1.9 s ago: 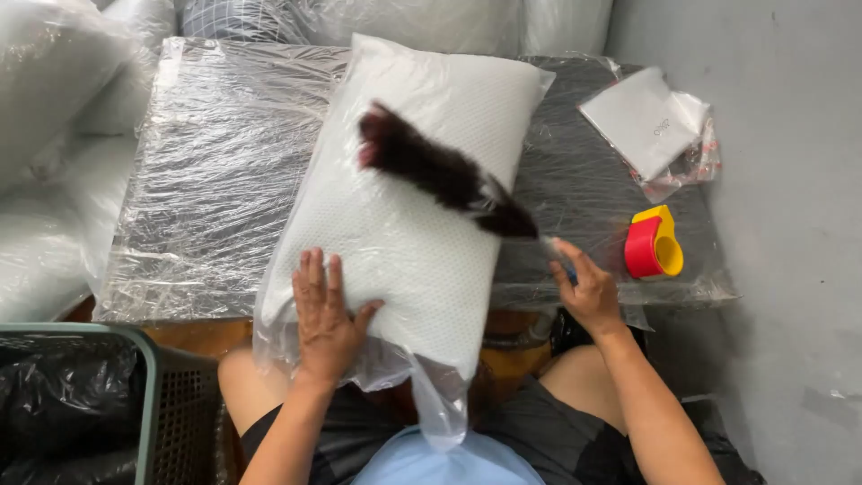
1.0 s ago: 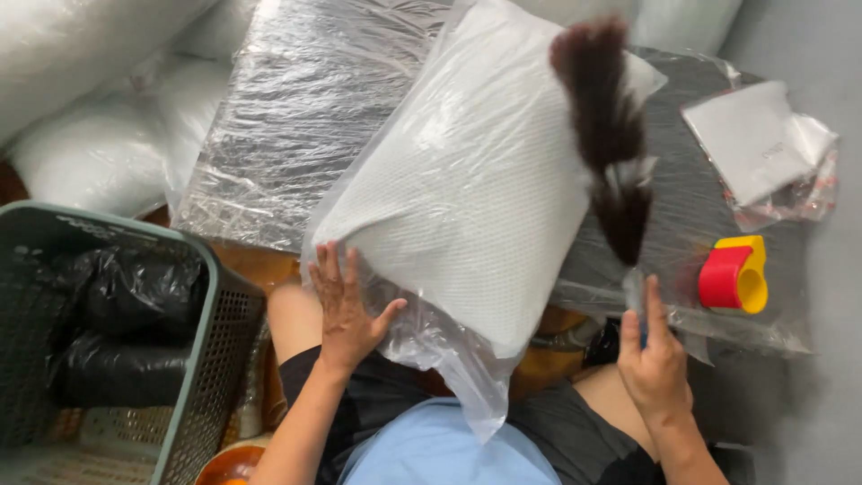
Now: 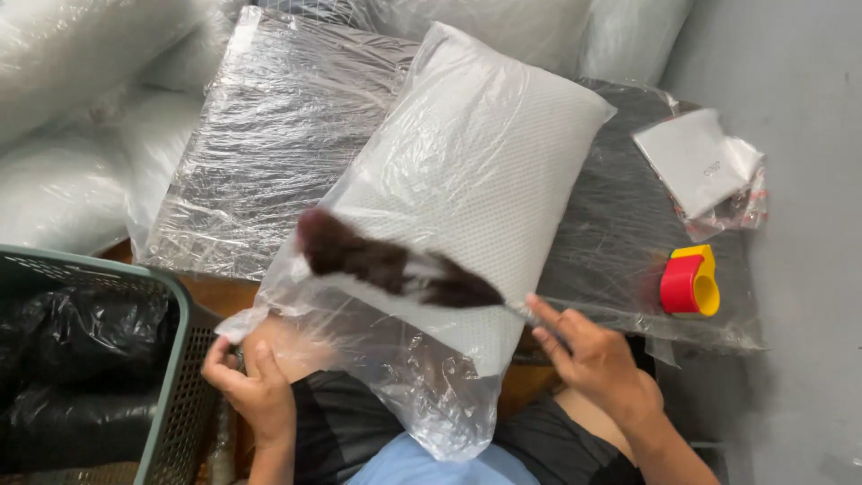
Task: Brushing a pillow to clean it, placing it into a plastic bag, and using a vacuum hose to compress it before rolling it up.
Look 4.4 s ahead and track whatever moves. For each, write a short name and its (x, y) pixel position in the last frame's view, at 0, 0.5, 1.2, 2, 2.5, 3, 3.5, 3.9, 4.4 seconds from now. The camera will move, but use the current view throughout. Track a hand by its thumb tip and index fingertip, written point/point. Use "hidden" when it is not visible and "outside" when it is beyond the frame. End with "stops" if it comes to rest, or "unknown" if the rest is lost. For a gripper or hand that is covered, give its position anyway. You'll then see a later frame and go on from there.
white pillow in clear plastic bag: (458, 202) (459, 189) (444, 198) (452, 191) (452, 204) (451, 213) (456, 202) (460, 214) (481, 182)
brown feather duster: (424, 276) (418, 218) (610, 98) (412, 384) (550, 208) (491, 206) (590, 83) (392, 144) (472, 212)
left hand: (262, 349)/(226, 340) (474, 356)/(425, 295) (465, 357)/(427, 305) (231, 293)/(231, 276) (323, 270)/(296, 258) (321, 271)/(299, 268) (354, 297)/(328, 288) (363, 312)/(331, 293) (316, 312)/(307, 301)
right hand: (541, 335)/(532, 298) (515, 236)/(506, 206) (661, 156)/(669, 147) (507, 405)/(491, 375) (595, 313)/(604, 287) (572, 286)/(577, 257) (623, 158)/(632, 135) (501, 203)/(492, 174) (584, 245)/(587, 216)

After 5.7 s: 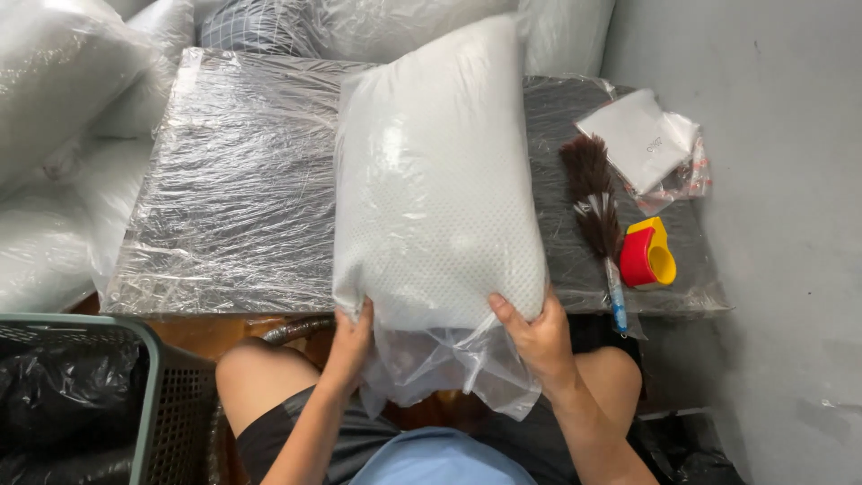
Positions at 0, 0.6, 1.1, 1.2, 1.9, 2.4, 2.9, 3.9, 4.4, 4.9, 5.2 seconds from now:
white pillow in clear plastic bag: (438, 189) (383, 164) (361, 188) (358, 185) (361, 187) (347, 193) (354, 190) (353, 199) (357, 186) (358, 204) (353, 202)
brown feather duster: (597, 222) (597, 222) (597, 222) (597, 222) (602, 203) (572, 184) (350, 273) (504, 71) (394, 313) (390, 356) (400, 378)
left hand: (374, 298)/(356, 293) (375, 287)/(399, 256) (299, 326)/(299, 327) (283, 337)/(282, 342) (244, 355)/(241, 329) (275, 316)/(221, 288) (400, 326)/(330, 293) (405, 328)/(330, 299) (393, 337)/(354, 304) (182, 346)/(192, 323) (197, 332)/(220, 317)
right hand: (484, 304)/(512, 279) (333, 300)/(325, 246) (290, 372)/(272, 322) (327, 350)/(317, 315) (609, 291)/(629, 272) (584, 254)/(593, 249) (481, 290)/(462, 266) (537, 129)/(543, 121) (498, 323)/(493, 308) (501, 360)/(496, 339) (500, 365)/(496, 344)

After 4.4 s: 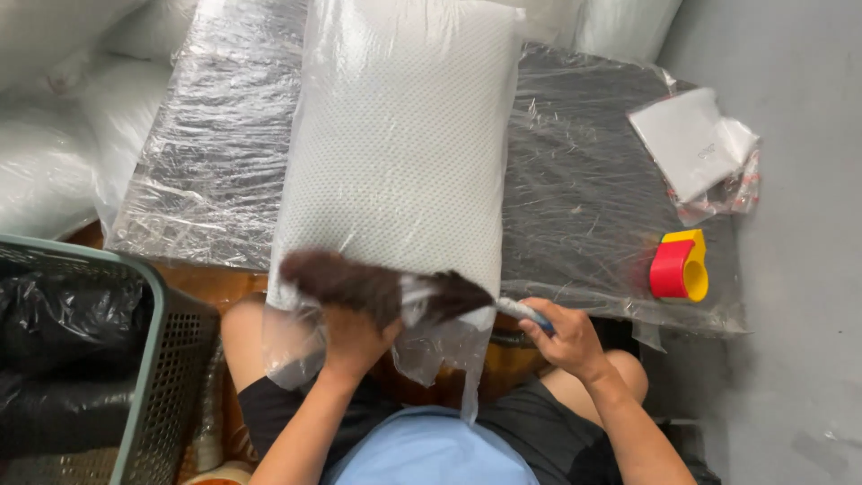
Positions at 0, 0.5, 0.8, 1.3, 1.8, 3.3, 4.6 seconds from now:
white pillow in clear plastic bag: (400, 155) (403, 176) (397, 172) (396, 178) (404, 161) (407, 174) (469, 206)
brown feather duster: (418, 294) (405, 337) (410, 359) (480, 185) (282, 292) (614, 212) (614, 212)
left hand: (412, 317)/(377, 278) (205, 296)/(215, 273) (219, 282)/(241, 269) (296, 269)/(282, 277) (311, 308)/(308, 314) (319, 250)/(302, 246) (351, 273)/(346, 272)
right hand: (522, 322)/(519, 306) (520, 360)/(519, 338) (517, 364)/(516, 342) (555, 265)/(555, 257) (417, 260)/(390, 232) (561, 266)/(582, 245) (563, 347)/(565, 343)

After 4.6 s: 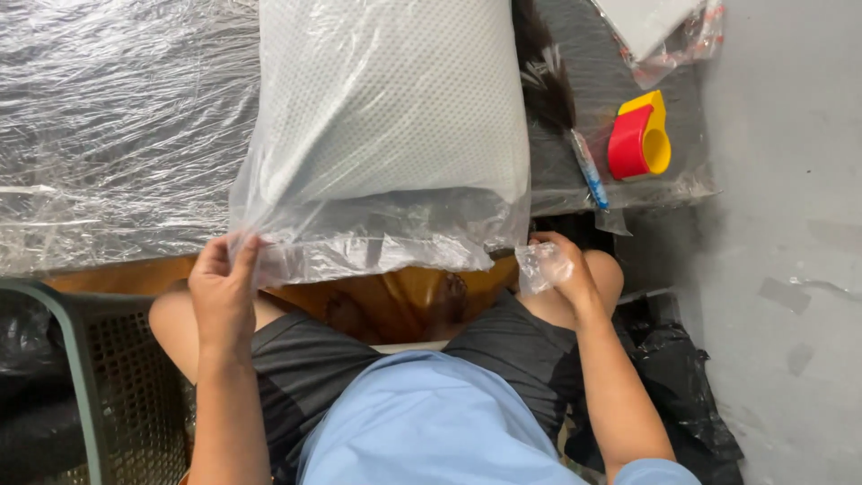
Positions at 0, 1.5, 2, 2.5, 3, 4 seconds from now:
vacuum hose with gray nozzle: hidden (480, 278) (504, 273) (513, 267) stops
left hand: (256, 237)/(251, 236) (452, 245)/(451, 248) (452, 251)/(449, 254) (454, 258)/(454, 258) (458, 260)/(464, 260) (480, 243)/(472, 249)
right hand: (527, 246)/(529, 239) (497, 311)/(493, 277) (504, 300)/(512, 305) (505, 284)/(513, 295) (504, 280)/(522, 256) (505, 277)/(520, 238)

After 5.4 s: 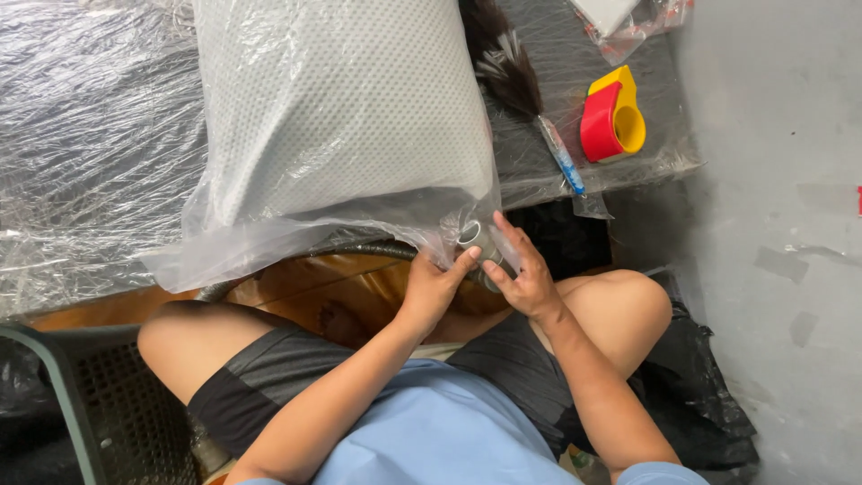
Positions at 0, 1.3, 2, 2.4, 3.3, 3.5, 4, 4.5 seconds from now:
left hand: (480, 249)/(470, 250) (461, 244)/(457, 233) (462, 252)/(461, 253) (496, 286)/(486, 241) (458, 224)/(449, 229) (463, 223)/(452, 230) (458, 223)/(456, 229) (467, 245)/(470, 228)
right hand: (481, 263)/(493, 215) (483, 259)/(494, 234) (482, 256)/(492, 215) (479, 260)/(502, 212) (474, 252)/(484, 242) (470, 255)/(474, 248) (474, 249)/(480, 225) (479, 243)/(490, 212)

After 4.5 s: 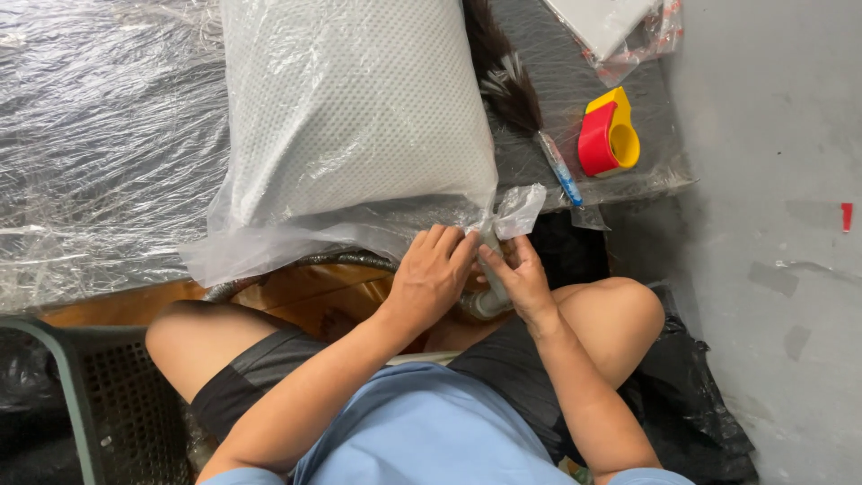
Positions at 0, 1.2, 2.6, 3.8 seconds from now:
left hand: (474, 249)/(477, 232) (453, 226)/(458, 237) (471, 229)/(467, 222) (460, 226)/(454, 235)
right hand: (483, 250)/(494, 222) (488, 255)/(494, 238) (490, 251)/(496, 244) (483, 247)/(494, 230)

